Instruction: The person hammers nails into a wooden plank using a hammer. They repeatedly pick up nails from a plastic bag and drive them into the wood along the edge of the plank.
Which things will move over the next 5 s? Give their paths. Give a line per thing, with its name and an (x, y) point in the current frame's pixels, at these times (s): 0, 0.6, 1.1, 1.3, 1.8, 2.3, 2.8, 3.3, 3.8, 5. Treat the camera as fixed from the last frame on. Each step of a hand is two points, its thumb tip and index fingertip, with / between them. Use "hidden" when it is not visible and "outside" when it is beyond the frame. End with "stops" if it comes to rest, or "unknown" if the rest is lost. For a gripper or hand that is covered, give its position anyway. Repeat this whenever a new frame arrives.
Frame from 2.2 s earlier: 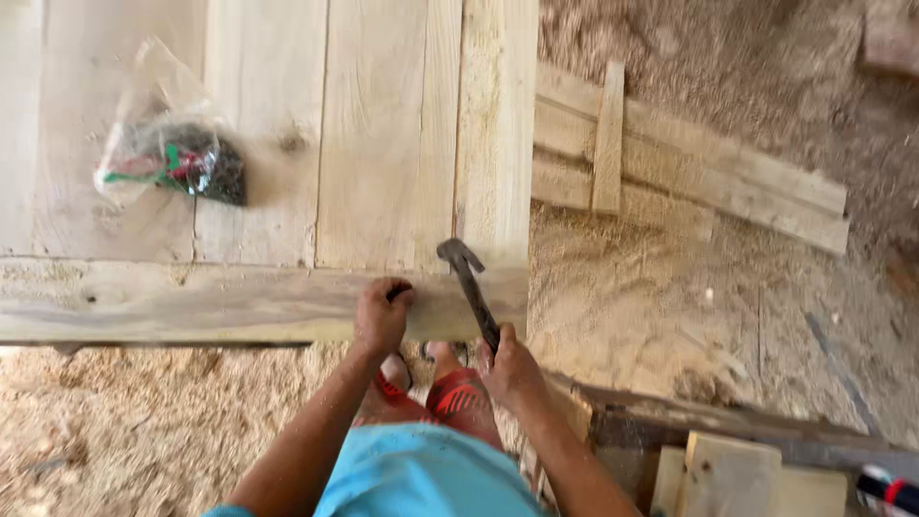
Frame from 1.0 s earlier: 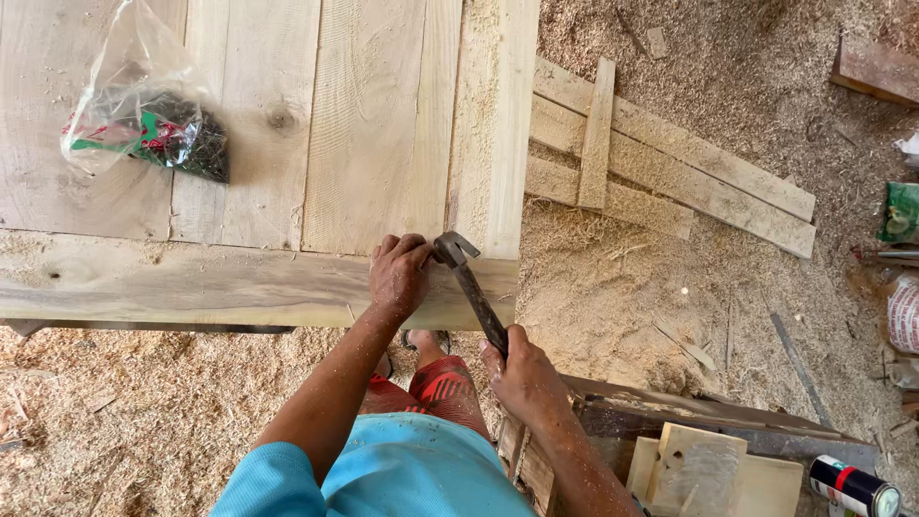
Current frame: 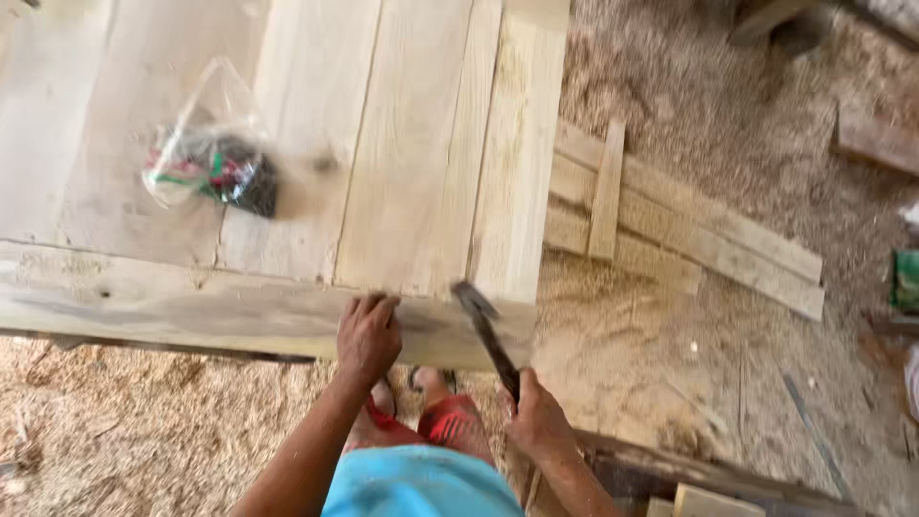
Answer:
claw hammer with black handle: (487, 335) (513, 301) (483, 231) (441, 220) (304, 213) (46, 179) outside outside outside outside
clear plastic bag of nails: (215, 161) (215, 161) (210, 153) (219, 159) outside outside outside outside outside outside
left hand: (389, 300)/(396, 286) (332, 291)/(333, 276) (187, 166)/(139, 163) (140, 148)/(147, 144) outside outside outside unknown
right hand: (496, 365)/(507, 358) (507, 359)/(524, 358) (434, 262)/(450, 248) (400, 251)/(415, 233) (215, 263)/(237, 240) outside outside outside outside outside

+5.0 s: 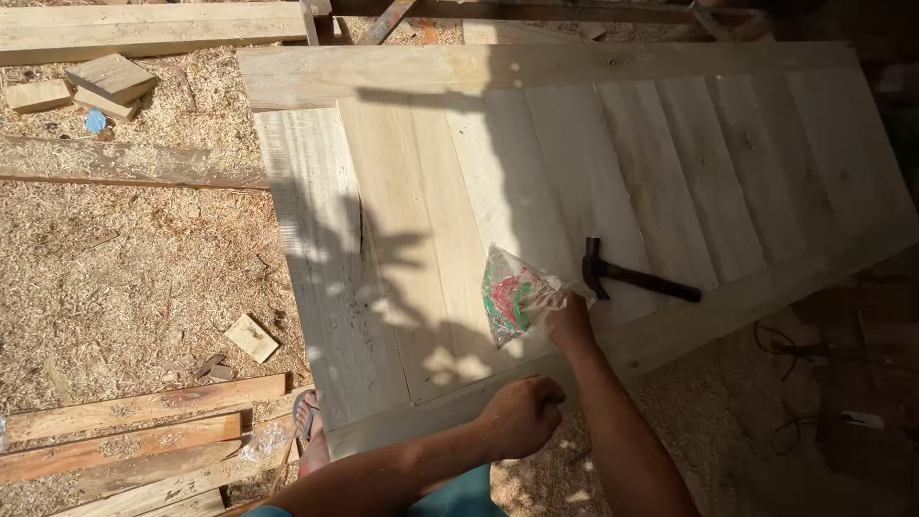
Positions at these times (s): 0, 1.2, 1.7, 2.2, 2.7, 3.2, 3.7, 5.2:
claw hammer with black handle: (632, 277) (632, 277) (634, 288) (625, 343) (498, 441) (404, 283) (382, 192) (315, 118)
clear plastic bag of nails: (520, 297) (523, 288) (532, 316) stops
handful of small dark nails: hidden (563, 321) (555, 388) (360, 309) (175, 354) outside (119, 40) (394, 19)
left hand: (557, 412)/(563, 404) (546, 301)/(561, 302) (553, 362)/(555, 383) (352, 284)/(361, 309) (191, 310)/(182, 346) (12, 198)/(26, 225) (123, 12)/(150, 35) (402, 25)/(403, 30)
right hand: (544, 310)/(547, 312) (573, 314)/(570, 302) (623, 295)/(641, 267) (629, 351)/(634, 371) (457, 451)/(474, 464) (352, 259)/(365, 271) (338, 137)/(367, 141) (289, 45)/(280, 57)

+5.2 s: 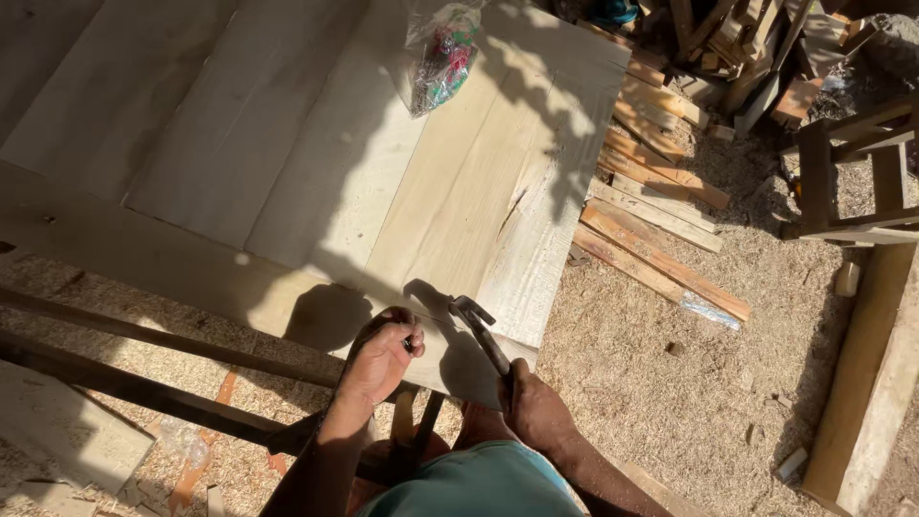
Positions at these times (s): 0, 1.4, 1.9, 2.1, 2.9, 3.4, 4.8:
claw hammer with black handle: (485, 340) (501, 370) (482, 357) (476, 348) (474, 341) (475, 345) (459, 358)
handful of small dark nails: (408, 343) hidden hidden hidden hidden hidden (400, 298)
left hand: (406, 331)/(405, 329) (453, 308)/(463, 311) (456, 319)/(457, 315) (453, 316)/(457, 314) (448, 319)/(458, 315) (450, 308)/(457, 303) (410, 289)/(418, 286)
right hand: (505, 383)/(517, 376) (487, 422)/(499, 422) (467, 409)/(490, 406) (461, 409)/(480, 408) (463, 410)/(477, 411) (457, 404)/(477, 401) (443, 411)/(456, 420)

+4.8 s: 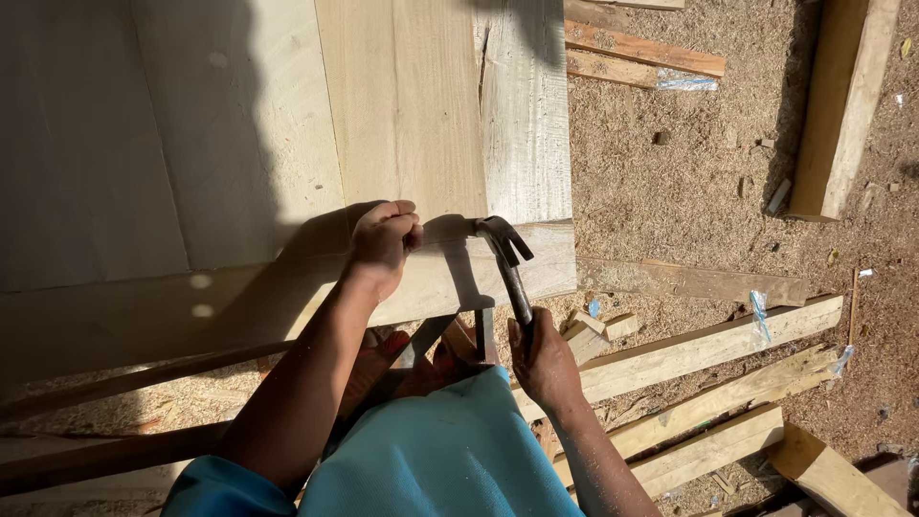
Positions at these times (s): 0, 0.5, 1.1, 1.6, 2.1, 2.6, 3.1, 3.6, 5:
claw hammer with black handle: (513, 280) (499, 316) (465, 294) (510, 283) (510, 278) (509, 282) (494, 290) (489, 297) (544, 309)
handful of small dark nails: (408, 237) (316, 267) (306, 287) (378, 285) (429, 225) hidden hidden hidden hidden
left hand: (414, 223)/(420, 214) (316, 246)/(321, 246) (303, 266)/(308, 265) (387, 258)/(391, 256) (444, 226)/(445, 226) (442, 238)/(441, 235) (437, 232)/(433, 236) (433, 241)/(433, 239) (423, 189)/(425, 176)
right hand: (512, 332)/(526, 331) (494, 366)/(510, 362) (466, 346)/(486, 332) (503, 320)/(521, 320) (508, 324)/(522, 322) (509, 342)/(526, 323) (500, 354)/(523, 329) (491, 356)/(512, 328) (497, 347)/(518, 325)

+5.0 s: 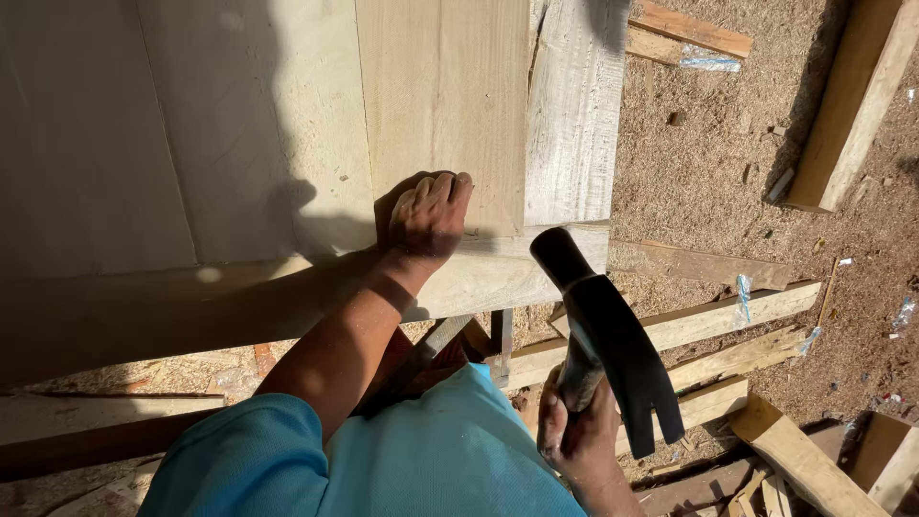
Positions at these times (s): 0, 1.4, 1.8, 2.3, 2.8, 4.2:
claw hammer with black handle: (592, 352) (590, 295) (605, 280) (603, 264) (609, 201) (580, 182)
handful of small dark nails: hidden (462, 210) (471, 187) (489, 162) hidden (459, 165)
left hand: (457, 205)/(460, 190) (459, 182)/(464, 186) (496, 175)/(488, 169) (514, 148)/(510, 142) (518, 155)/(520, 143) (449, 141)/(449, 130)
right hand: (541, 391)/(560, 365) (601, 353)/(609, 344) (623, 329)/(628, 321) (629, 316)/(633, 311) (643, 266)/(646, 251) (602, 229)/(616, 203)

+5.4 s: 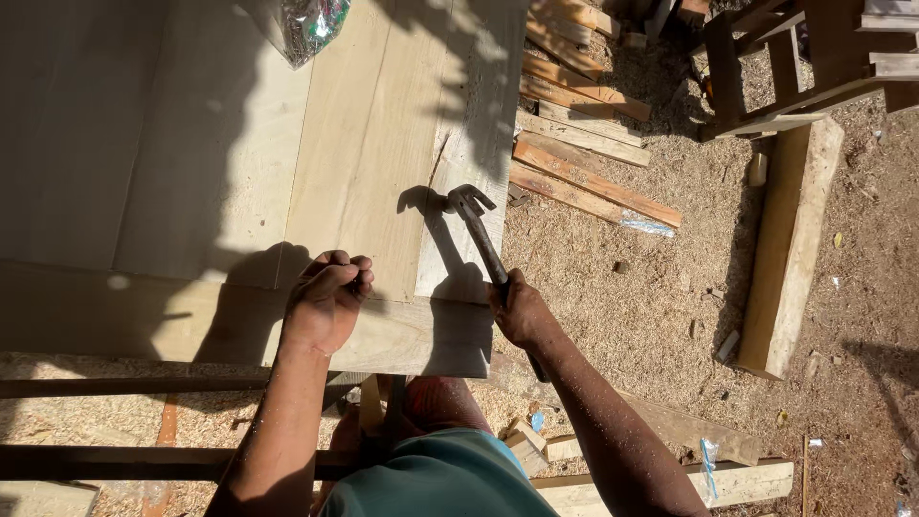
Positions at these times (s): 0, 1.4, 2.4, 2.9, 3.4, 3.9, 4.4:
claw hammer with black handle: (484, 244) (537, 144) (488, 108) (466, 105) (503, 113) (532, 127) (541, 132)
handful of small dark nails: (353, 286) (405, 165) (396, 179) (392, 179) (392, 159) (407, 111) (425, 96)
left hand: (352, 268)/(346, 264) (417, 144)/(414, 140) (382, 162)/(385, 158) (379, 166)/(374, 163) (387, 144)/(384, 143) (401, 92)/(402, 92) (421, 80)/(420, 77)
right hand: (491, 287)/(506, 288) (573, 169)/(584, 166) (537, 131)/(545, 123) (526, 126)/(534, 121) (560, 144)/(569, 146) (569, 148)/(577, 148) (576, 157)/(585, 156)

